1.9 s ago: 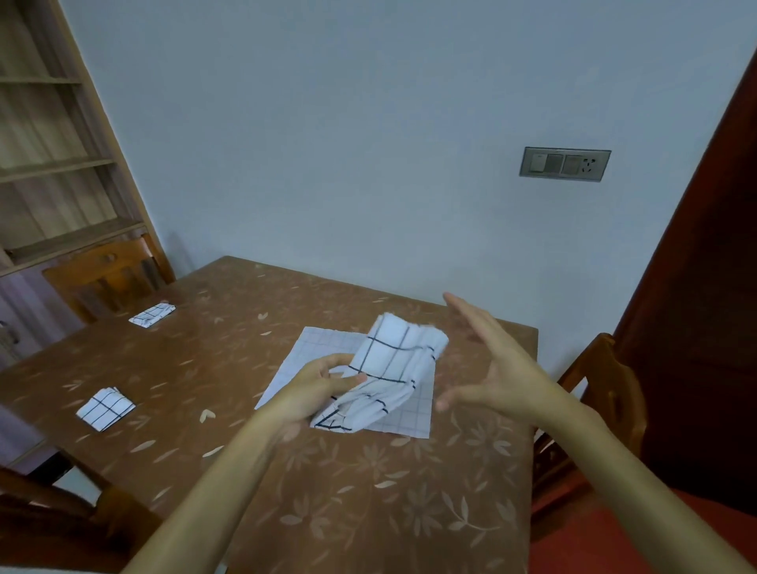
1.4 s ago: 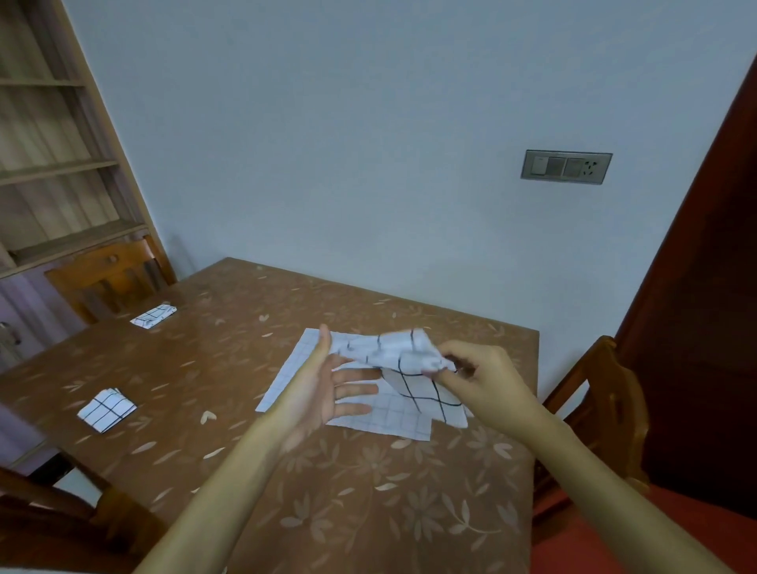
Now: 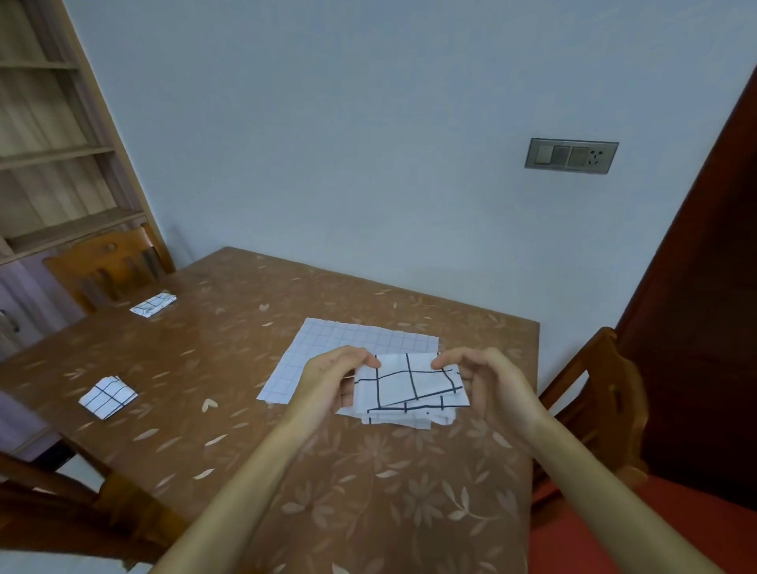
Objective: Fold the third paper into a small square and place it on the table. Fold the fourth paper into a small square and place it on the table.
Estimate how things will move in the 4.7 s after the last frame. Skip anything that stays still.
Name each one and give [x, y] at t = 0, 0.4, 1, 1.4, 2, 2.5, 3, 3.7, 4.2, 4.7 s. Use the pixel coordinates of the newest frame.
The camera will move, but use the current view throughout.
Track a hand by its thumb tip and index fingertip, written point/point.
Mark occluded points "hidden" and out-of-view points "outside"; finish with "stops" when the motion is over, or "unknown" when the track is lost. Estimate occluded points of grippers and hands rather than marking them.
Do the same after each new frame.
white black-grid paper napkin: [409, 386] [406, 396] [398, 443] [366, 453] [313, 493] [313, 494] stops
white black-grid paper napkin: [343, 341] [343, 341] [343, 341] [343, 341] [343, 341] [343, 341] [343, 341] [389, 329] [426, 344] [502, 364]
left hand: [365, 355]/[380, 370] [368, 360]/[376, 340] [395, 397]/[380, 408] [355, 424]/[349, 440] [309, 510]/[306, 534] [319, 508]/[322, 482] [363, 443]/[365, 432] [420, 412]/[416, 409] [458, 416]/[461, 415] [515, 431]/[498, 432]
right hand: [460, 353]/[434, 369] [419, 384]/[432, 343] [397, 374]/[407, 389] [377, 400]/[390, 425] [339, 508]/[341, 482] [347, 524]/[347, 518] [413, 460]/[402, 442] [449, 410]/[436, 401] [479, 404]/[466, 400] [517, 392]/[515, 390]

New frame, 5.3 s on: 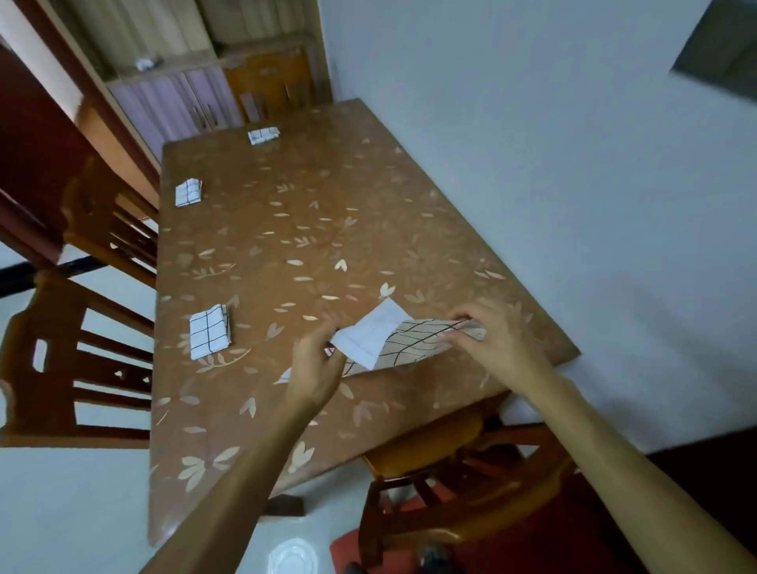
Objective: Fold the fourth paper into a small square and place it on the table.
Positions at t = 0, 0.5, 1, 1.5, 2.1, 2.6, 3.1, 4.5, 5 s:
white black-grid paper napkin: [390, 341] [419, 268] [409, 249] [416, 260] [441, 326] [388, 322] [430, 307] [424, 260] [426, 275]
left hand: [346, 344]/[356, 342] [395, 205]/[404, 199] unknown
right hand: [444, 335]/[450, 323] [572, 212]/[576, 203] [618, 188]/[624, 156] [516, 253]/[509, 276] [553, 189]/[531, 202] [511, 322]/[506, 289] [574, 251]/[562, 238] [542, 238]/[583, 155] [528, 260]/[508, 251]

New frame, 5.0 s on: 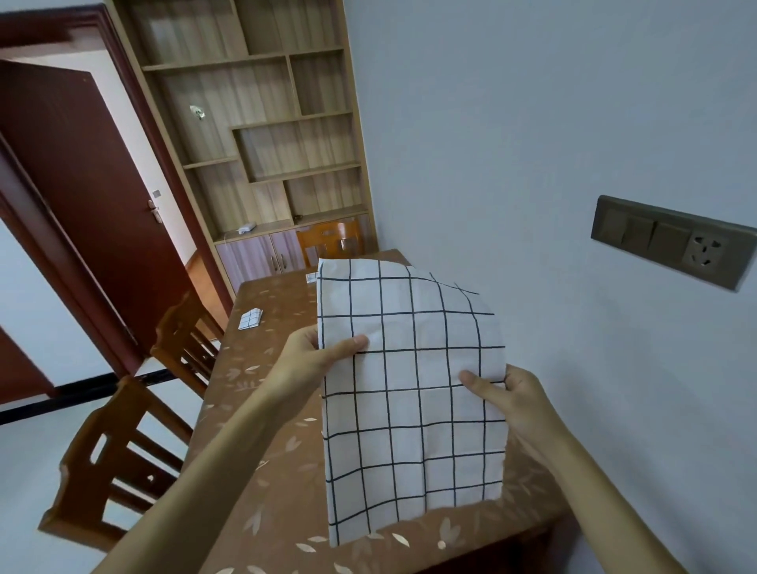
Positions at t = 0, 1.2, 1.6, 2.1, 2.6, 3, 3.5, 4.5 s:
white black-grid paper napkin: [412, 391] [425, 398] [446, 427] [424, 387] [433, 398] [442, 381] [427, 362] [429, 367]
left hand: [363, 339]/[366, 334] [345, 366]/[350, 355] [436, 423]/[423, 388] [396, 377]/[402, 370] [408, 387]/[410, 375] [394, 388]/[403, 381] [388, 369]/[388, 358] [363, 368]/[368, 387]
right hand: [460, 373]/[453, 367] [488, 383]/[484, 368] [444, 368]/[440, 366] [468, 387]/[462, 367] [455, 382]/[452, 358] [469, 366]/[465, 379] [445, 369]/[454, 352] [473, 369]/[455, 359]

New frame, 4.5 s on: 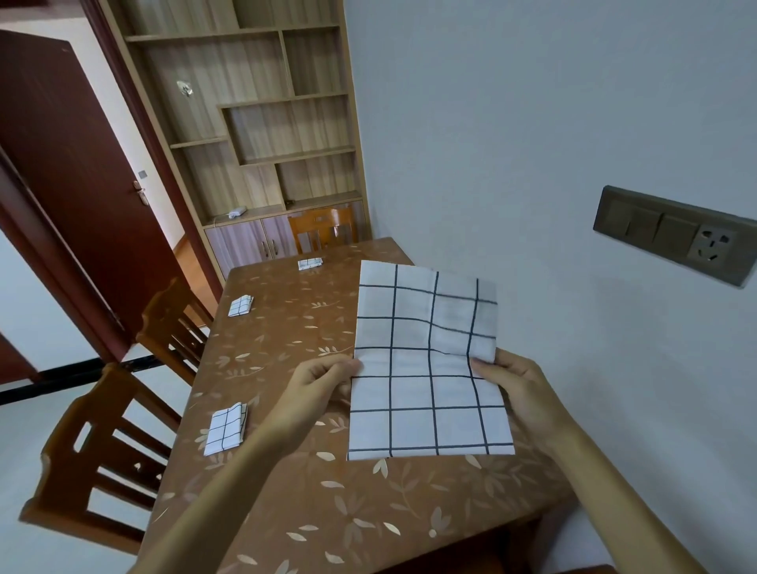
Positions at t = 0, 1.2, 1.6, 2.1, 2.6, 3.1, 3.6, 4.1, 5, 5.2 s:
white black-grid paper napkin: [427, 360] [432, 390] [429, 384] [415, 370] [422, 367] [423, 378] [426, 384] [427, 370] [425, 384] [421, 406]
left hand: [359, 360]/[363, 379] [406, 412]/[409, 400] [399, 365]/[414, 374] [405, 372]/[400, 363] [396, 382]/[392, 364] [398, 390]/[393, 367] [410, 379]/[402, 380] [425, 384]/[409, 365] [406, 375]/[413, 405] [407, 406]/[404, 419]
right hand: [472, 362]/[454, 352] [436, 374]/[436, 363] [458, 343]/[446, 337] [436, 370]/[448, 336] [436, 398]/[437, 355] [444, 393]/[441, 371] [447, 379]/[445, 369] [451, 367]/[446, 344] [431, 383]/[430, 365] [434, 395]/[444, 371]

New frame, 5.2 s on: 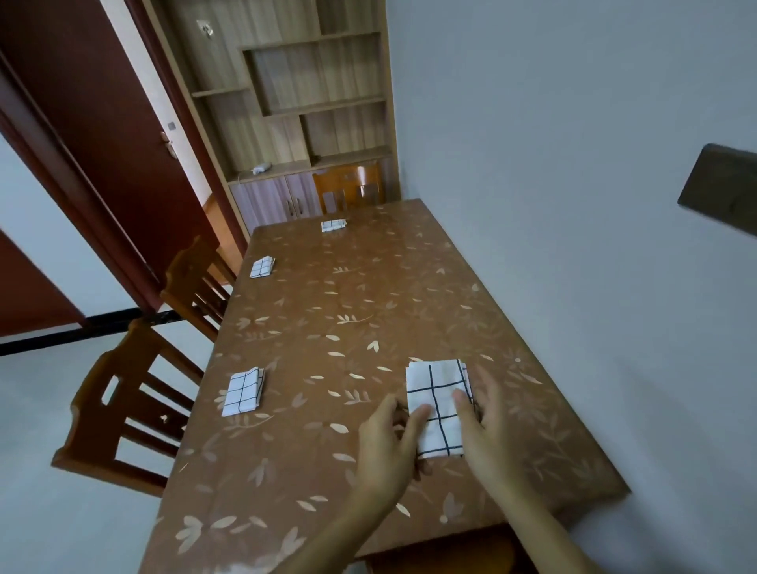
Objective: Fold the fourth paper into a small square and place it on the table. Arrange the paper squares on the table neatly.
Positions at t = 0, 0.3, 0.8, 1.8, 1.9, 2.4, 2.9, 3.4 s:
white black-grid paper napkin: [439, 405] [409, 419] [408, 454] [399, 463] stops
left hand: [423, 403]/[419, 418] [400, 425]/[402, 430] [398, 476]/[391, 485] [337, 472]/[338, 462] [325, 466]/[327, 456] [236, 480]/[248, 454] [266, 506]/[283, 486] [368, 466]/[384, 453]
right hand: [455, 392]/[468, 364] [422, 434]/[418, 429] [436, 446]/[444, 428] [420, 441]/[414, 425] [406, 436]/[403, 421] [311, 471]/[321, 457] [338, 519]/[349, 503] [415, 482]/[436, 460]

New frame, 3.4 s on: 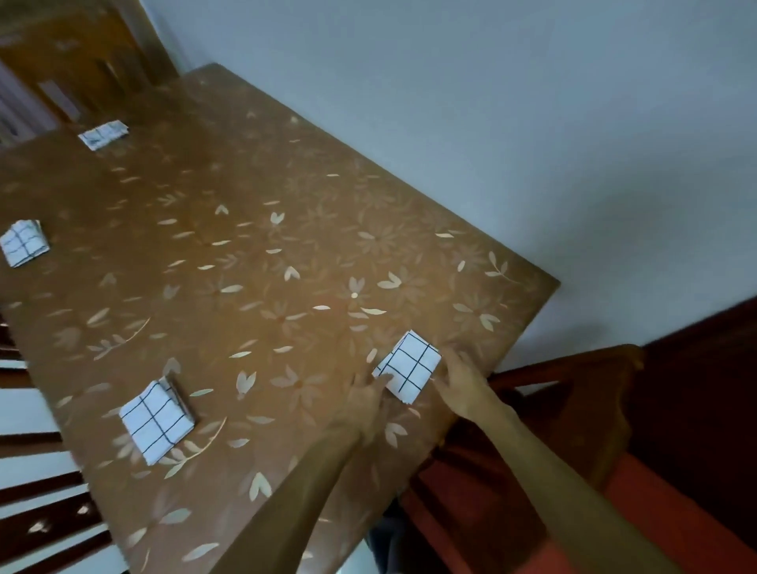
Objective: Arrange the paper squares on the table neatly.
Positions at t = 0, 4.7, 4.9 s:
white black-grid paper napkin: [407, 366] [377, 469] [377, 469]
left hand: [390, 394]/[391, 372] outside outside
right hand: [438, 376]/[439, 347] outside/[83, 563] outside

